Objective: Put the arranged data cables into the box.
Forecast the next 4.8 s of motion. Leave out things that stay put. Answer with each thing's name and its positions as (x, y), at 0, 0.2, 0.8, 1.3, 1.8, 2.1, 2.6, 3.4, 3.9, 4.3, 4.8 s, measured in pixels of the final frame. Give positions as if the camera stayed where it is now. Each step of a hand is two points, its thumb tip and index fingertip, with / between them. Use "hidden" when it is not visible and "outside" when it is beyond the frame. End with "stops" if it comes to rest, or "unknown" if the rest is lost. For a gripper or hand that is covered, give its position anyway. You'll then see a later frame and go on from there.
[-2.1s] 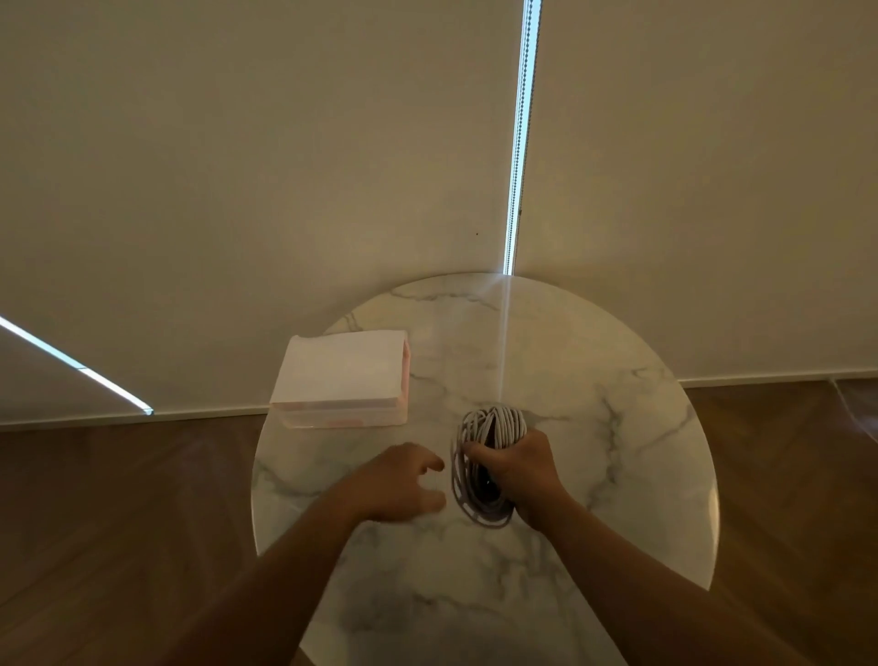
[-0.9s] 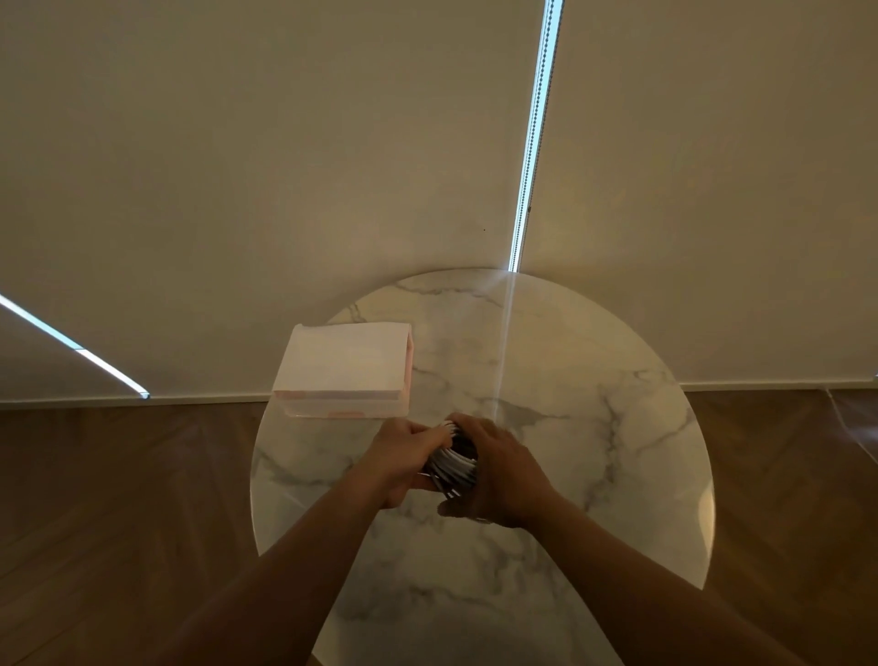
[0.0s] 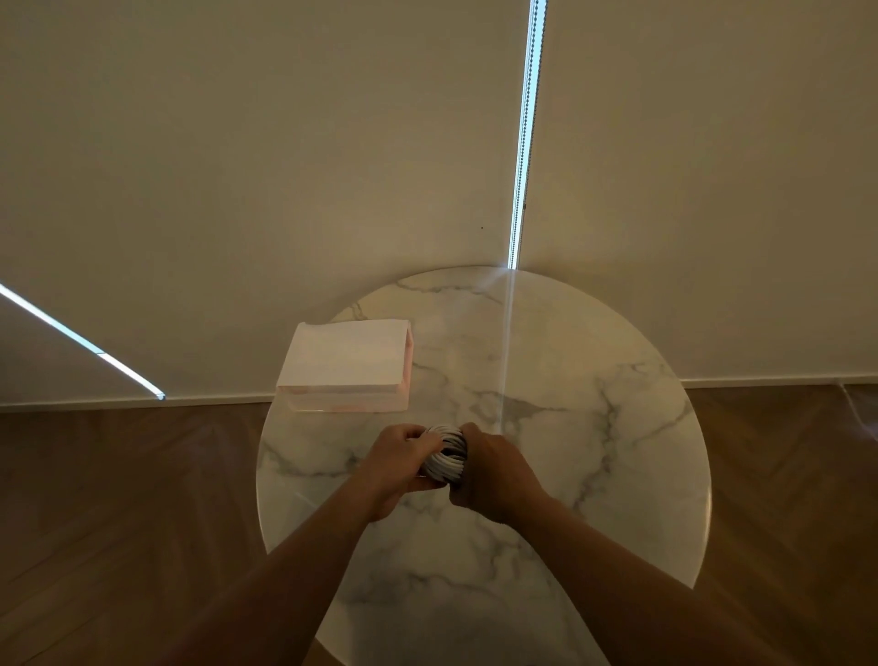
coiled white data cables: (444, 455) (436, 457) (387, 435) (401, 438) (407, 435) (411, 430) (378, 396) (340, 418) stops
translucent plastic box drawer: (346, 400) (346, 400) (346, 400) (346, 400) (342, 400) (340, 403) (339, 425) (331, 438) stops
left hand: (445, 436)/(446, 441) (440, 448)/(439, 439) (380, 423)/(388, 421) (340, 408)/(347, 410) (339, 402)/(343, 402) (337, 409)/(340, 406) (338, 456)/(337, 448) (325, 473)/(330, 461) stops
right hand: (449, 486)/(456, 446) (441, 485)/(446, 446) (388, 457)/(393, 427) (410, 456)/(415, 430) (416, 454)/(421, 430) (415, 450)/(423, 422) (383, 413)/(386, 388) (336, 440)/(347, 398) (325, 430)/(348, 405) (324, 431)/(344, 396) (325, 427)/(340, 400)

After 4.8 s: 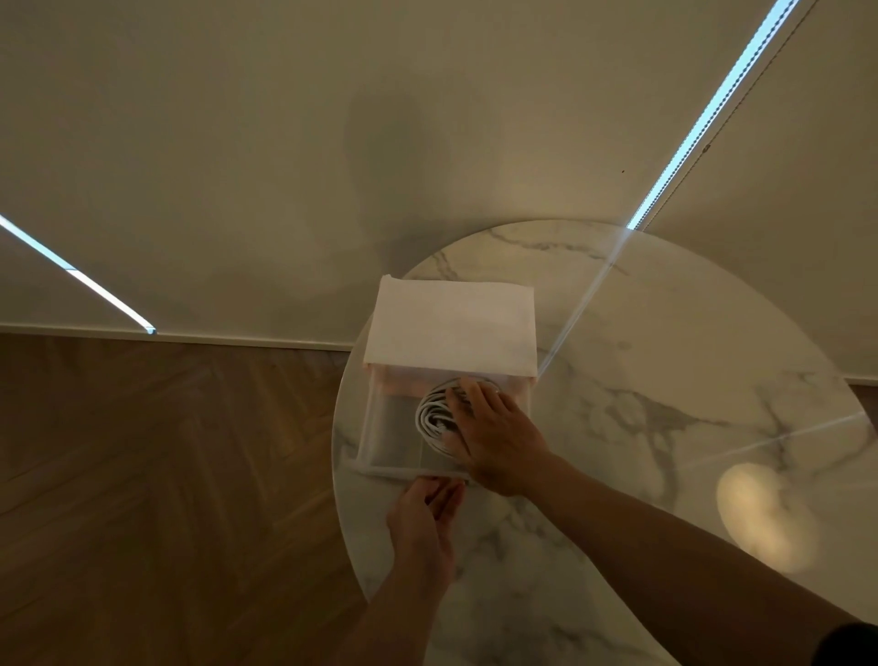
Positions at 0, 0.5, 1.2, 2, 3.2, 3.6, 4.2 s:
coiled white data cables: (451, 416) (455, 415) (456, 414) (451, 397) (448, 380) (455, 376) (466, 373)
translucent plastic box drawer: (435, 437) (437, 436) (439, 432) (442, 410) (443, 391) (445, 386) (447, 382)
left hand: (439, 487)/(446, 474) (439, 487)/(448, 472) (437, 483)/(449, 470) (433, 447)/(443, 439) (431, 416)/(446, 408) (433, 401)/(450, 400) (436, 398)/(457, 393)
right hand: (444, 431)/(451, 389) (450, 431)/(441, 391) (465, 446)/(439, 399) (462, 416)/(444, 376) (471, 412)/(466, 402) (449, 400)/(469, 390) (459, 408)/(464, 393)

